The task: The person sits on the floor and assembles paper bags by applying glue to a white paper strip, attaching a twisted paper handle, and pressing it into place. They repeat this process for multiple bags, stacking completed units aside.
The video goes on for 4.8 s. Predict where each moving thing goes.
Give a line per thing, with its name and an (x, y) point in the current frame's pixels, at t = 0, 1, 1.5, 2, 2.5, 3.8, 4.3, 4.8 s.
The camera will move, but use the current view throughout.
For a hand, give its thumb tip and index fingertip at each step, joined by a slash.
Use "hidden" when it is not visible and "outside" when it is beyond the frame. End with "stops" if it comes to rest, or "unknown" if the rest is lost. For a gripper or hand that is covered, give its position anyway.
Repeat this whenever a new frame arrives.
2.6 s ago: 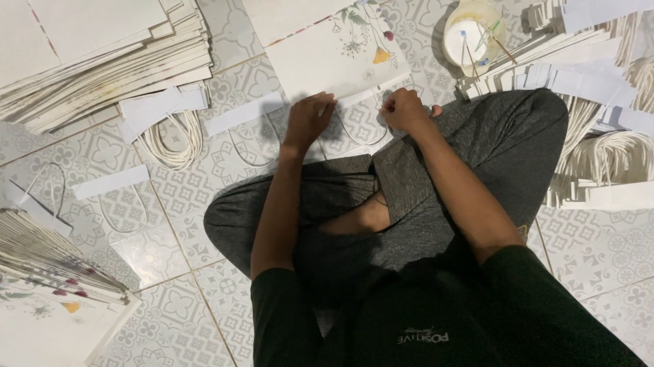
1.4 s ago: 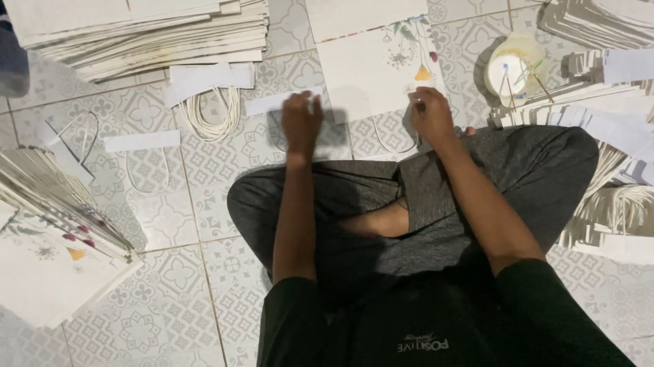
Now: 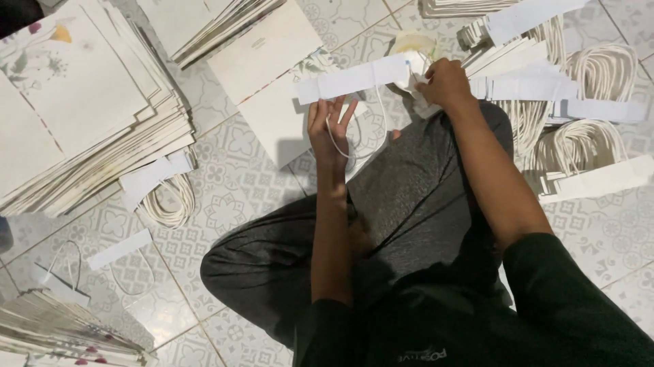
paper handle with white strip: (353, 90) (343, 101) (343, 103) (343, 103) (342, 102) (341, 104) (344, 105) (337, 105)
blue-tipped glue brush: (418, 74) (424, 73) (435, 66) (434, 65) (434, 62) (356, 100) (354, 103) (380, 89)
left hand: (322, 102)/(329, 107) (327, 112)/(326, 100) (328, 113)/(328, 100) (327, 113)/(327, 101) (327, 114)/(326, 102) (325, 113)/(317, 97) (327, 114)/(318, 101) (317, 117)/(311, 106)
right hand: (420, 88)/(430, 80) (435, 89)/(430, 89) (446, 82)/(444, 85) (450, 75)/(446, 74) (449, 77)/(445, 66) (385, 104)/(377, 101) (380, 107)/(372, 106) (405, 98)/(398, 96)

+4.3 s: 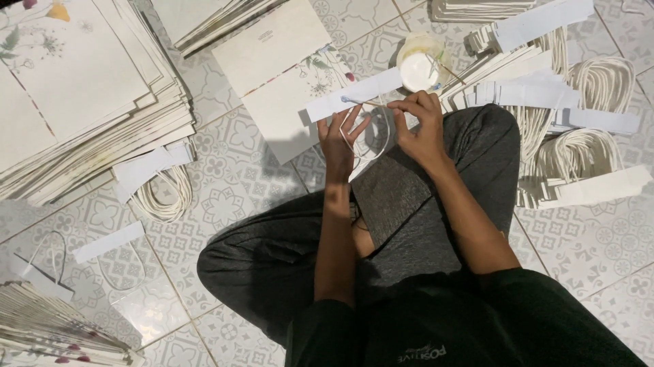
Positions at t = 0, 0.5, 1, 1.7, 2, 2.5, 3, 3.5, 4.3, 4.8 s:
blue-tipped glue brush: (370, 103) (397, 89) (350, 112) (357, 106) (360, 105) (365, 107) (372, 101) (378, 101) (388, 101) (391, 101)
right hand: (396, 108)/(388, 107) (420, 100)/(413, 98) (378, 115)/(372, 113) (384, 110)/(376, 110) (386, 111)/(377, 111) (389, 113)/(381, 113) (395, 108)/(386, 108) (398, 109)/(390, 109) (404, 114)/(397, 109) (405, 114)/(398, 109)

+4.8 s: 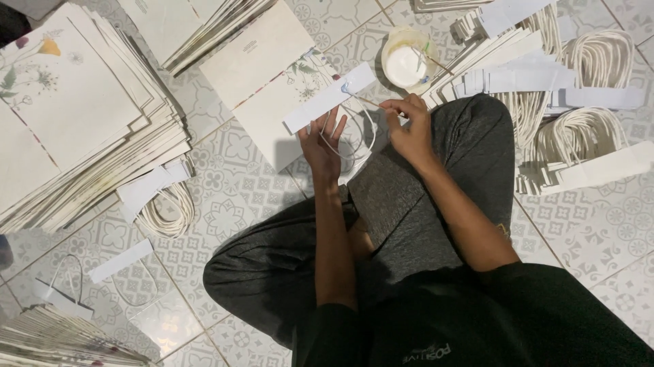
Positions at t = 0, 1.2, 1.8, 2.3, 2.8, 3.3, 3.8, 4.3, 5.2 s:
floral paper bag: (274, 84) (274, 84) (274, 84) (274, 84) (274, 84) (274, 84) (274, 76) (244, 102) (268, 80)
paper handle with white strip: hidden hidden hidden hidden hidden hidden (338, 151) (304, 175) hidden
paper handle with white strip: (335, 106) (340, 105) (337, 106) (334, 108) (334, 106) (328, 108) (327, 114) (343, 105) (380, 76)
blue-tipped glue brush: (368, 101) (334, 117) (341, 113) (382, 105) (420, 79) (413, 81) stops
left hand: (311, 121)/(311, 113) (320, 119)/(323, 116) (316, 120)/(322, 123) (311, 120)/(317, 115) (313, 120)/(314, 111) (298, 119)/(315, 113) (294, 148)/(261, 154) (238, 158)/(240, 160) (303, 145)/(299, 130)
right hand: (389, 110)/(382, 107) (362, 119)/(354, 118) (368, 116)/(360, 117) (389, 110)/(382, 108) (422, 91)/(428, 78) (361, 118)/(353, 120) (329, 152)/(327, 149) (342, 143)/(337, 140) (371, 118)/(367, 116)

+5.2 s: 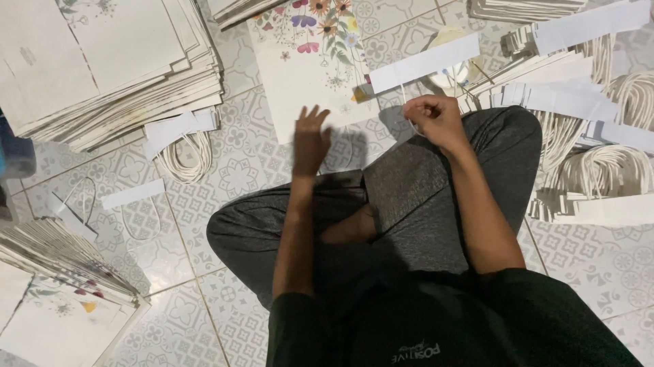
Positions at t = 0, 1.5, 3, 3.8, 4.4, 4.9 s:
floral paper bag: (312, 56) (310, 48) (302, 44) (311, 46) stops
paper handle with white strip: (426, 72) (405, 133) (346, 106) (351, 113) (347, 118) (348, 125)
left hand: (332, 128)/(331, 111) (303, 108)/(304, 110) (298, 101)/(298, 103) (308, 109)/(309, 109) (315, 116)/(316, 117) (320, 122)/(318, 123)
right hand: (407, 113)/(403, 110) (410, 176)/(406, 173) (334, 132)/(335, 135) (371, 126)/(376, 124) stops

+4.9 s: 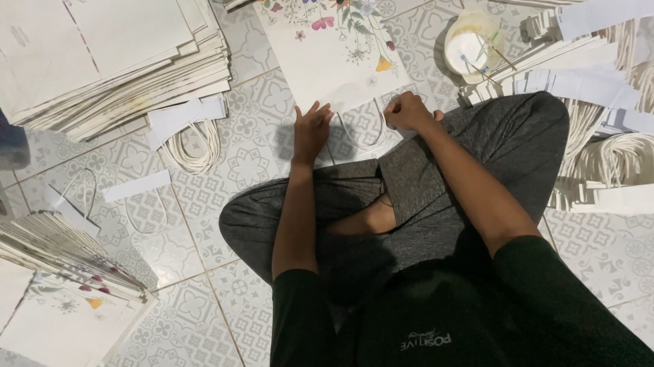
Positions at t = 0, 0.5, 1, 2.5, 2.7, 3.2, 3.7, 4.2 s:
right hand: (386, 116)/(388, 117) (386, 117)/(387, 118) (386, 117)/(388, 117) (381, 117)/(386, 116) (381, 118)/(386, 117) (336, 125)/(328, 105) (380, 99)/(384, 81) (350, 109)/(347, 93)

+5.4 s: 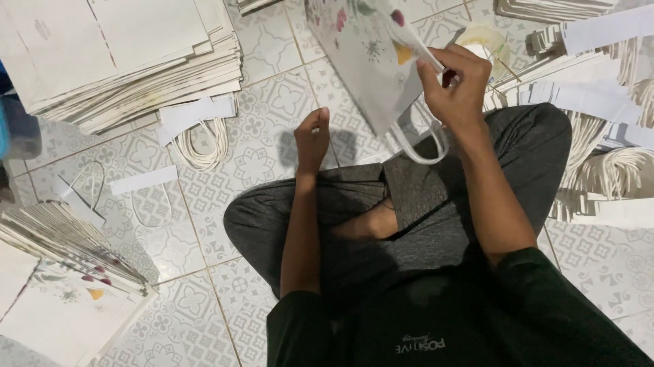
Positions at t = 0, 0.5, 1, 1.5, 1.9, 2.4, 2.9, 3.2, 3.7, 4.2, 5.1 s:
floral paper bag: (373, 51) (342, 85) (346, 93) (331, 37) outside outside outside outside stops
paper handle with white strip: (417, 141) (418, 48) (417, 49) outside outside hidden hidden hidden hidden hidden hidden
floral paper bag: (105, 33) (105, 33) (105, 33) (105, 33) (105, 33) (105, 33) (105, 33) (105, 33) (105, 33) (105, 33) (182, 68)
left hand: (326, 112)/(330, 123) (291, 127)/(288, 126) (312, 144)/(295, 155) (301, 119)/(295, 128) (271, 29)/(266, 29) (257, 25)/(263, 25) (266, 7)/(271, 6) (268, 11)/(273, 19) (286, 122)/(280, 120) (175, 108)/(170, 105) (252, 127)/(251, 136)
right hand: (422, 64)/(420, 53) (411, 92)/(404, 81) (409, 99)/(417, 77) (417, 74)/(435, 48) outside outside outside outside (284, 76)/(278, 66) (216, 60)/(207, 55) (300, 76)/(309, 72)

